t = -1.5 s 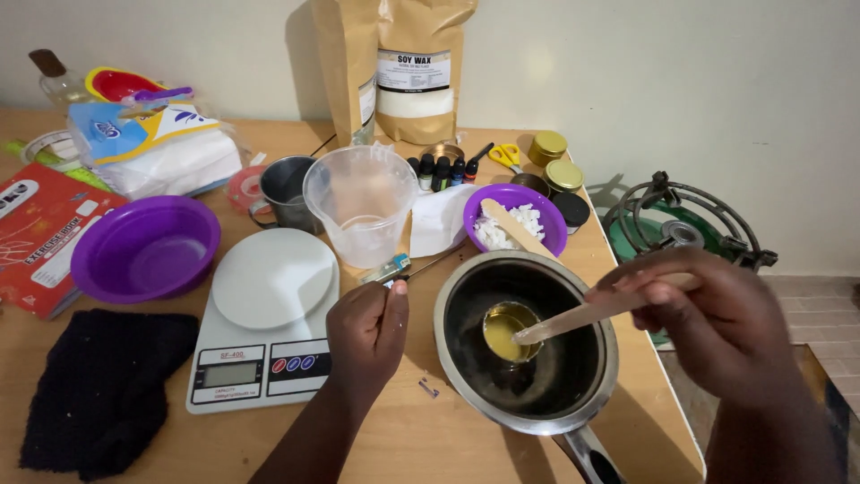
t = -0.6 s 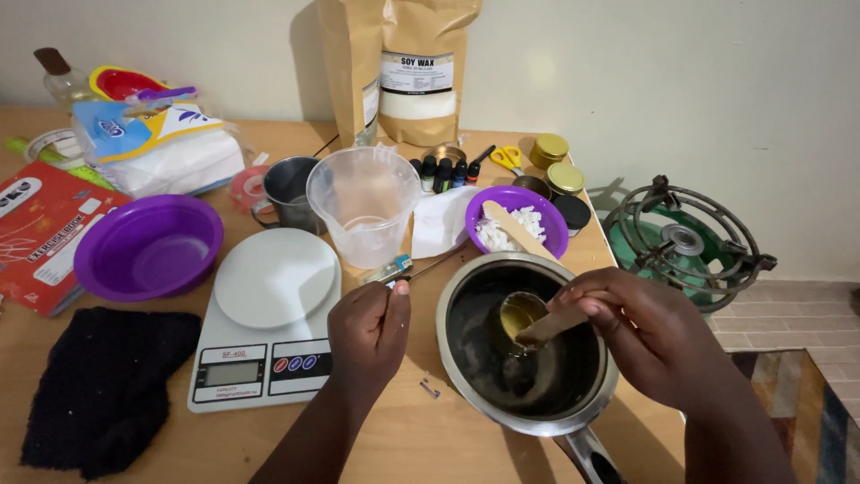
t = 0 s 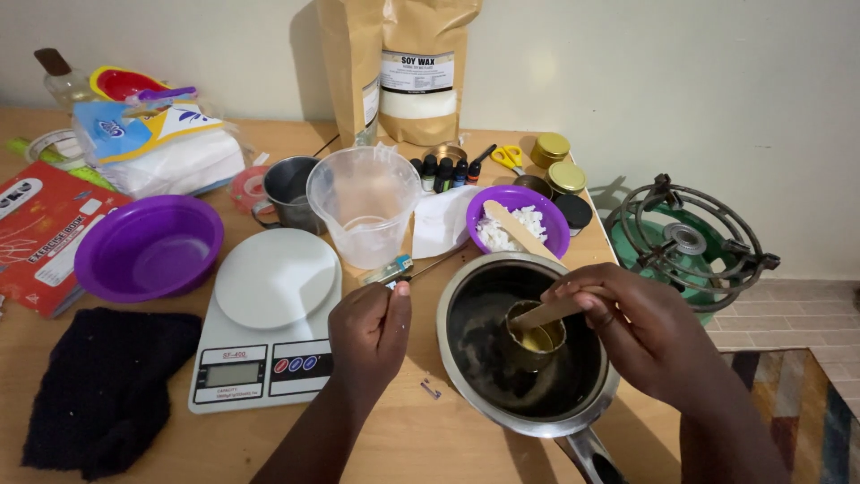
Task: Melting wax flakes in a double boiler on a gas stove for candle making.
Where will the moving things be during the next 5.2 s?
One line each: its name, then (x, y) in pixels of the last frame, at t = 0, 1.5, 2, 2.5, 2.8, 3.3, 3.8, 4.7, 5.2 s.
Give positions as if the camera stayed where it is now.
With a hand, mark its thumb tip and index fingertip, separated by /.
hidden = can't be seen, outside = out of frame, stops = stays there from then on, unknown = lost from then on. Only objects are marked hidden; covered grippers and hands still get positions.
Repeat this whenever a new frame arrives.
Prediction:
wooden stirring stick: (558, 309) (564, 329) (558, 326) (561, 312) (596, 304) (599, 308) (564, 315) (553, 311) (552, 311)
small gold tin of melted wax: (535, 329) (519, 346) (520, 328) (531, 324) (545, 325) (543, 334) (519, 338) stops
right hand: (586, 300)/(558, 293) (592, 314)/(561, 312) (584, 313)/(558, 308) (592, 307)/(564, 297) (633, 293)/(605, 287) (639, 284)/(615, 283) (596, 295)/(571, 292) (583, 289)/(554, 293) (578, 287)/(549, 293)

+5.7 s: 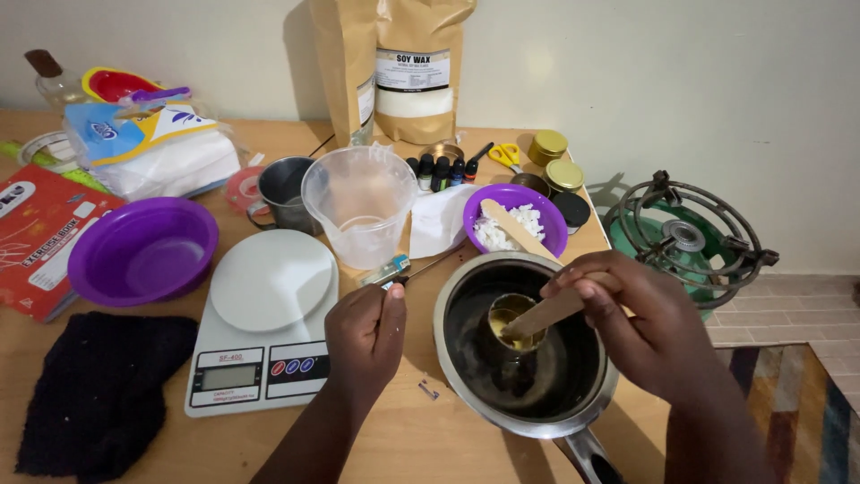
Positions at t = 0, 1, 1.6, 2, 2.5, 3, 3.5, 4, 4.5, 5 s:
wooden stirring stick: (559, 305) (554, 285) (547, 301) (556, 297) (555, 318) (553, 296) (556, 306) (555, 296) (563, 317) (574, 301)
small gold tin of melted wax: (516, 323) (515, 313) (525, 329) (519, 325) (518, 330) (521, 293) (527, 306) (512, 322) (516, 330) (495, 317)
right hand: (586, 285)/(557, 285) (583, 266)/(557, 263) (576, 281)/(547, 281) (582, 277)/(552, 278) (578, 300)/(549, 299) (577, 289)/(547, 281) (579, 293)/(553, 289) (587, 287)/(557, 279) (589, 296)/(555, 296) (617, 274)/(589, 281)

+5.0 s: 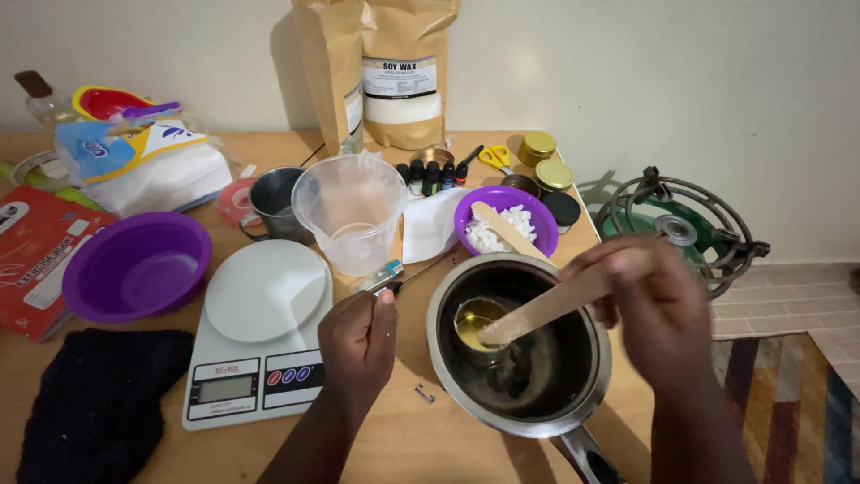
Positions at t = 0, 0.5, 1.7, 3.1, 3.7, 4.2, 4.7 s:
wooden stirring stick: (558, 301) (632, 271) (609, 295) (627, 331) (606, 336) (577, 351) (581, 358)
steel saucepan: (519, 344) (519, 344) (519, 344) (506, 342) (496, 335) stops
small gold tin of melted wax: (481, 325) (481, 325) (481, 325) (493, 341) stops
left hand: (384, 296)/(379, 337) (384, 296)/(383, 335) (386, 305)/(390, 339) outside (350, 408)/(361, 354) (370, 308)/(377, 302) (360, 293)/(350, 292)
right hand: (598, 273)/(573, 280) (733, 248)/(719, 245) (677, 273)/(660, 274) (716, 317)/(705, 311) (693, 306)/(678, 307) (658, 308)/(642, 312) (656, 317)/(640, 319)

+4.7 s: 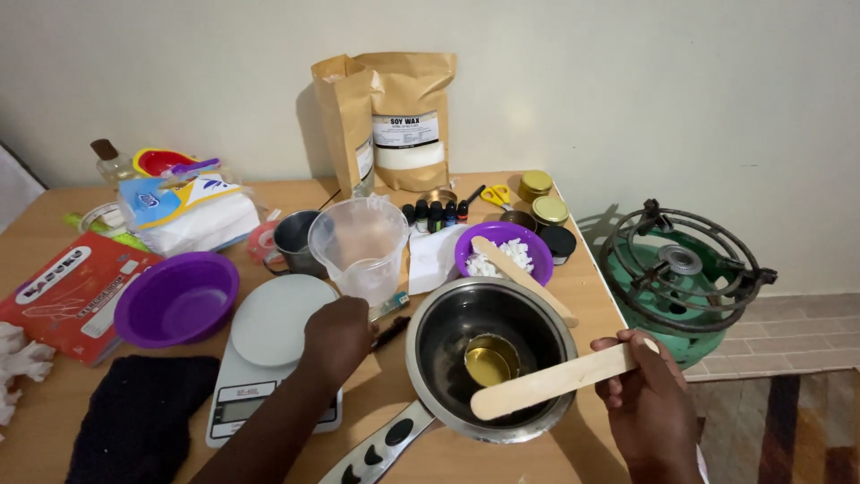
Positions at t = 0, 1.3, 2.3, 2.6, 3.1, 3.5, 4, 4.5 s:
wooden stirring stick: (564, 376) (563, 432) hidden hidden hidden hidden hidden hidden
blue-tipped lighter: (387, 307) (611, 476) (740, 308) (734, 294) (693, 265) (669, 249) (664, 235) (666, 238)
left hand: (367, 322)/(358, 321) outside/(562, 474) (736, 305)/(724, 350) (731, 273)/(732, 316) (666, 258)/(680, 282) (657, 243)/(680, 265) (660, 230)/(671, 253) (662, 233)/(670, 246)
right hand: (637, 337)/(622, 340) (601, 413)/(607, 397) (735, 321)/(727, 311) (732, 313)/(730, 293) (696, 338)/(698, 333) (681, 323)/(693, 305) (673, 308)/(712, 310) (743, 321)/(714, 296)

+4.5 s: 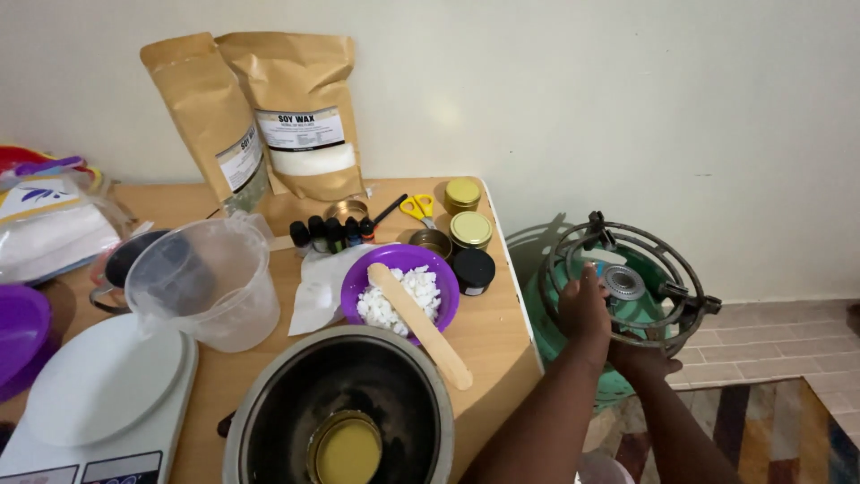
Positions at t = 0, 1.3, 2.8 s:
left hand: (592, 266)/(603, 280) (591, 269)/(603, 283) (573, 285)/(605, 303)
right hand: (684, 364)/(656, 330) (654, 323)/(652, 319) (665, 230)/(651, 251)

